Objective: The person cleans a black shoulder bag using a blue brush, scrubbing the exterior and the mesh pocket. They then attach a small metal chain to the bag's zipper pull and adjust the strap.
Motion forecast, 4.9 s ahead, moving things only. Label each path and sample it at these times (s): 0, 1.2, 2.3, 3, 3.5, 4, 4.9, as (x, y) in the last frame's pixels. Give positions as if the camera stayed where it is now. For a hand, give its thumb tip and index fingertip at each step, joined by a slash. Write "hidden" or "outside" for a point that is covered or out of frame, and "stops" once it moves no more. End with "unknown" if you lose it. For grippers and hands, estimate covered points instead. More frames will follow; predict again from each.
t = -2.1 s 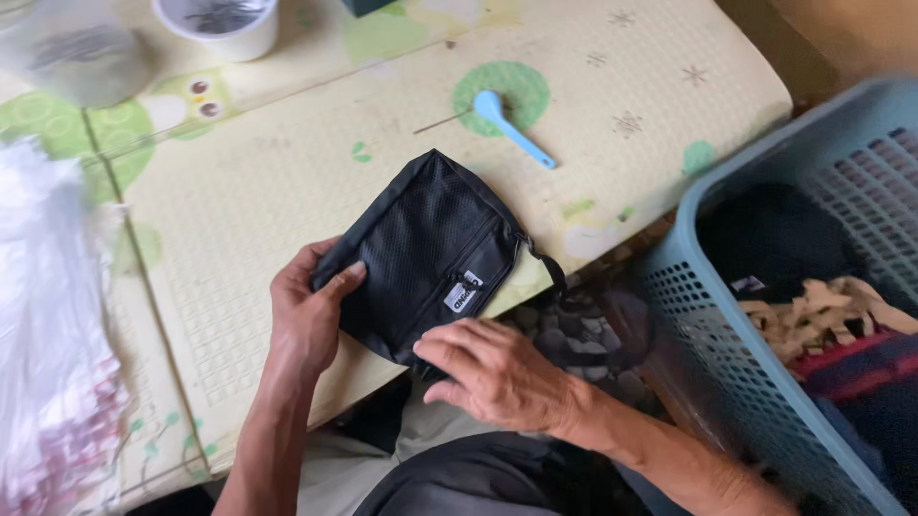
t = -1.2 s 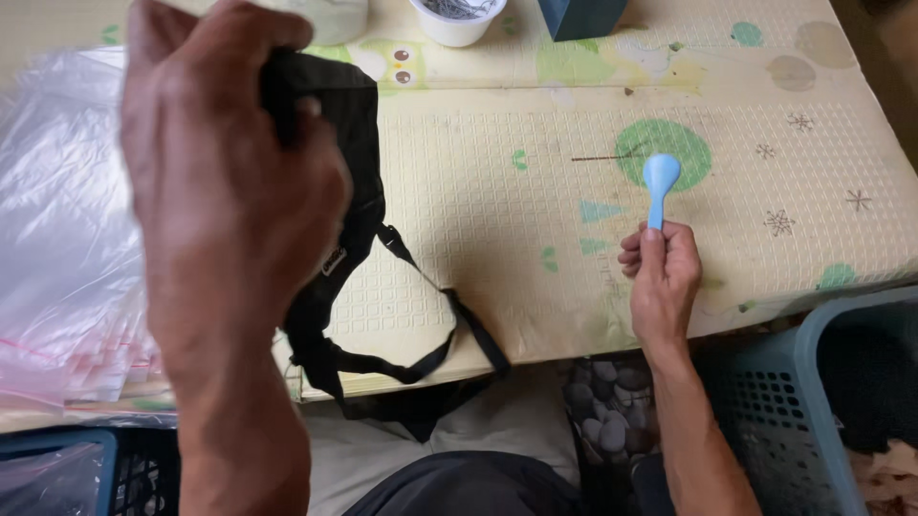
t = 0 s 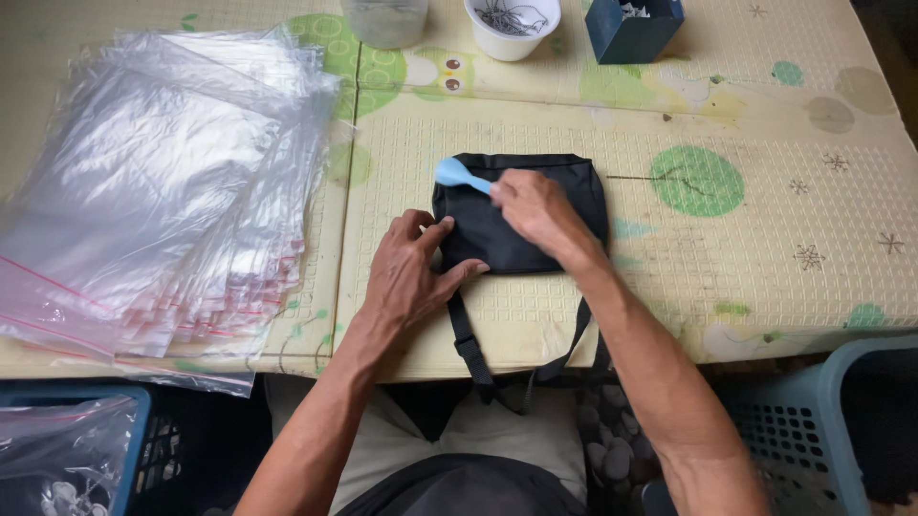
light blue brush: (486, 186) (650, 220) (650, 263) (484, 182) (460, 222) (462, 185) (535, 250)
left hand: (481, 263)/(449, 220) (479, 271)/(442, 226) (477, 269)/(444, 229) (473, 268)/(441, 222) (473, 267)/(414, 205) (474, 270)/(407, 194) (477, 266)/(451, 227)
right hand: (495, 190)/(493, 198) (643, 232)/(650, 251) (669, 277)/(653, 305) (488, 191)/(492, 212) (470, 220)/(482, 248) (475, 187)/(483, 217) (551, 258)/(551, 277)

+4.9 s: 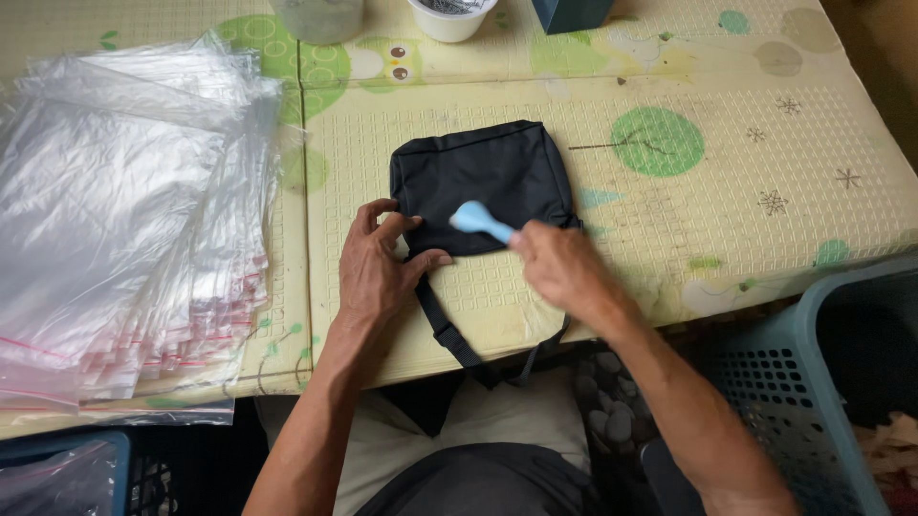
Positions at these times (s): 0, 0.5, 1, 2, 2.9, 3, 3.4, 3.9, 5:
light blue brush: (502, 232) (565, 208) (587, 238) (480, 271) (567, 240) (565, 234) (561, 251) (524, 262) (587, 280)
left hand: (448, 256)/(417, 219) (447, 247)/(440, 239) (446, 228)/(433, 243) (444, 221)/(434, 234) (468, 246)/(451, 241) (468, 246)/(454, 241) (466, 241)/(465, 208) (433, 215)/(453, 188) (493, 270)/(472, 194)
right hand: (521, 238)/(524, 258) (580, 221)/(578, 246) (608, 257)/(586, 275) (494, 270)/(494, 297) (578, 244)/(562, 256) (566, 247)/(551, 247) (564, 254)/(537, 246) (519, 258)/(500, 267) (594, 315)/(582, 329)

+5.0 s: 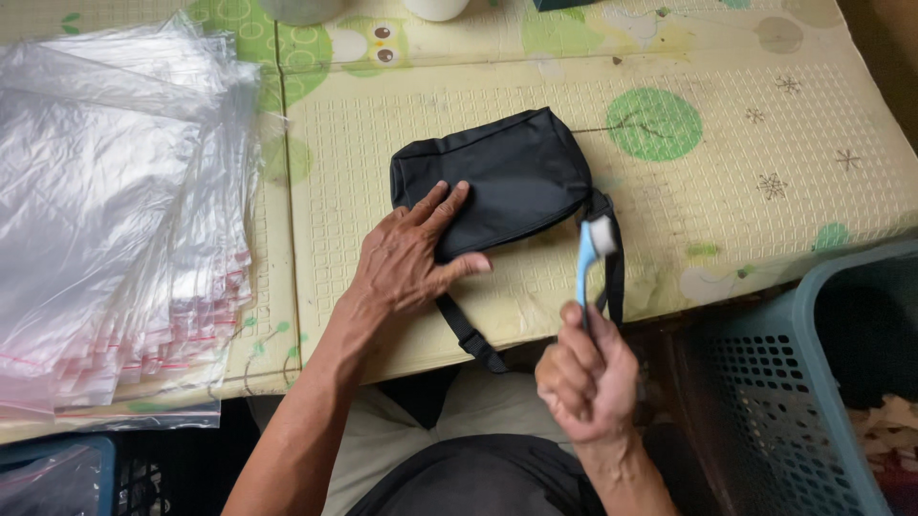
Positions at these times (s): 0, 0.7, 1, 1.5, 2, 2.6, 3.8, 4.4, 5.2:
black shoulder bag: (491, 181) (488, 186) (488, 185) (484, 177) (484, 181) (463, 173) (449, 164) (452, 163) (456, 167)
light blue brush: (584, 272) (563, 288) (554, 240) (563, 238) (607, 188) (487, 170) (400, 116) (471, 124) (486, 171)
left hand: (486, 263)/(464, 183) (473, 238)/(474, 211) (472, 226)/(484, 190) (472, 229)/(483, 188) (486, 248)/(491, 197) (405, 191)/(443, 209) (394, 218)/(382, 183) (406, 221)/(388, 189) (415, 227)/(391, 205)
right hand: (591, 308)/(579, 323) (571, 316)/(562, 293) (553, 249)/(542, 243) (573, 269)/(566, 230) (591, 191)/(598, 227) (514, 187)/(493, 211) (403, 106)/(419, 129) (490, 126)/(492, 151) (490, 186)/(500, 203)

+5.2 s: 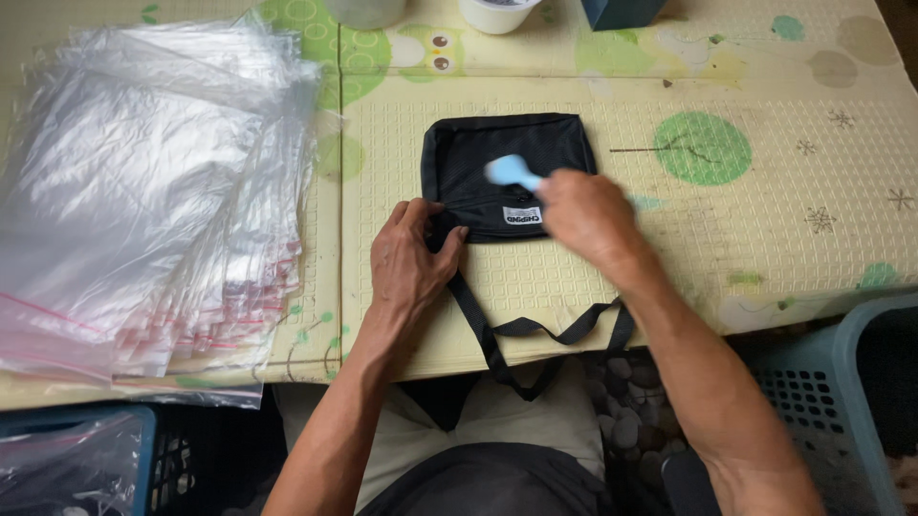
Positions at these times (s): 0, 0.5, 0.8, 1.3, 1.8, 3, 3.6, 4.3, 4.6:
light blue brush: (534, 183) (528, 208) (584, 204) (582, 225) (631, 228) (643, 229) (569, 118) (450, 132) (460, 203)
left hand: (462, 233)/(441, 210) (462, 233)/(441, 212) (462, 235)/(443, 210) (457, 239)/(444, 209) (459, 233)/(441, 213) (537, 228)/(525, 181) (509, 209)/(457, 141) (487, 220)/(383, 130) (521, 227)/(387, 135)
right hand: (537, 198)/(544, 215) (537, 226)/(547, 241) (599, 210)/(597, 238) (598, 229)/(589, 260) (639, 233)/(654, 263) (656, 235)/(657, 264) (574, 114)/(566, 143) (465, 130)/(470, 161) (478, 199)/(491, 231)

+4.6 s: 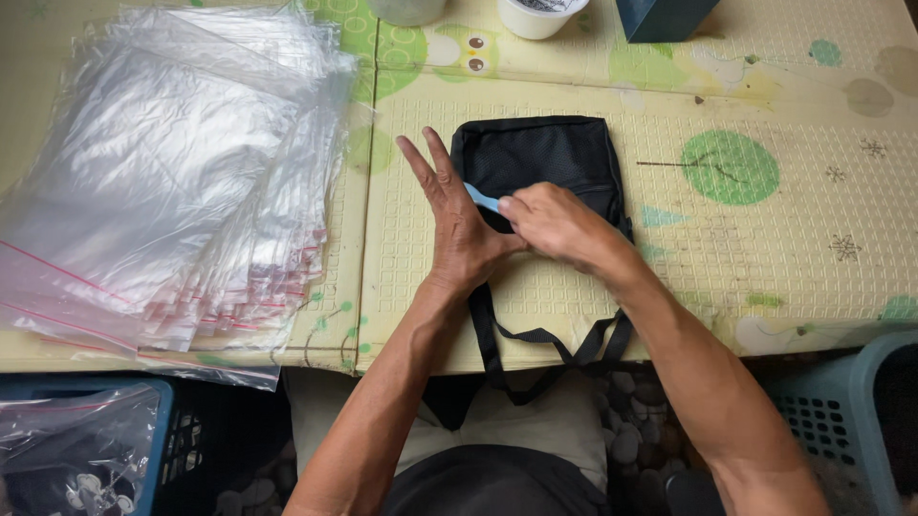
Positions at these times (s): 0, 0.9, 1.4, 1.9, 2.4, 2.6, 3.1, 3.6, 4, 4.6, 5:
light blue brush: (488, 202) (659, 258) (547, 259) (554, 313) (678, 233) (758, 205) (745, 200) stops
left hand: (544, 231)/(422, 130) (508, 245)/(511, 233) (501, 206)/(503, 209) (503, 210)/(500, 208) (509, 214)/(500, 214) (502, 205)/(497, 202) (503, 226)/(501, 210) (530, 225)/(504, 212) (557, 153)/(537, 131) (551, 137)/(530, 122) (553, 135)/(531, 124)
right hand: (504, 200)/(514, 233) (676, 262)/(664, 295) (556, 264)/(549, 287) (563, 317)/(565, 348) (691, 252)/(659, 276) (761, 214)/(759, 222) (688, 215)/(709, 202) (618, 216)/(619, 214) (613, 89)/(610, 84) outside outside

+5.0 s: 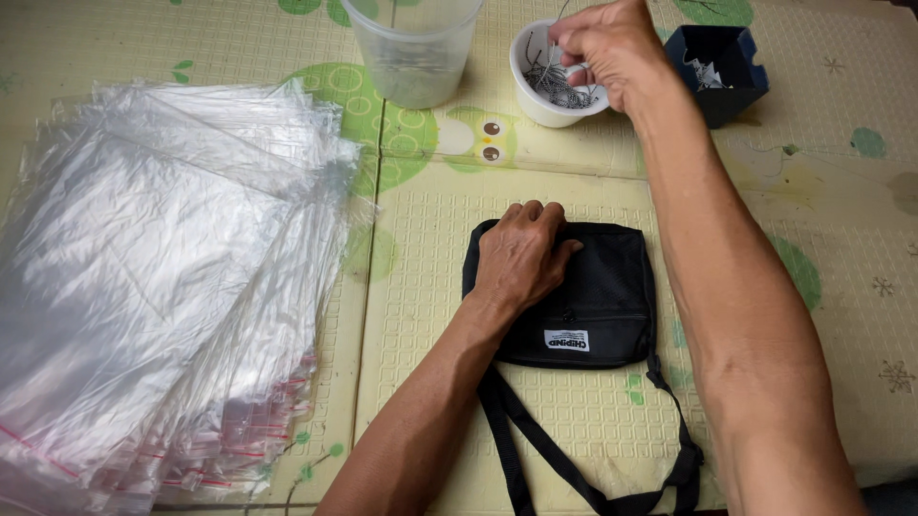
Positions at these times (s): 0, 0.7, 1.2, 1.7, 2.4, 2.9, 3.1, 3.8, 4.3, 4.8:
small metal ball chain: (551, 47) (570, 165) (575, 198) (584, 225) (574, 236) (575, 237) (573, 237) (565, 236) (570, 234) (573, 236)
left hand: (576, 246)/(553, 232) (564, 186)/(551, 184) (575, 211)/(552, 194) (566, 215)/(574, 209) (563, 230)/(567, 208) (559, 232)/(566, 210) (552, 236)/(562, 214) (554, 233)/(562, 211) (555, 226)/(565, 225) (562, 226)/(554, 235)
right hand: (562, 48)/(552, 34) (582, 154)/(582, 134) (586, 210)/(576, 186) (610, 200)/(600, 195) (573, 223)/(569, 219) (582, 218)/(566, 223) (584, 223)/(572, 224) (572, 242)/(570, 225) stops

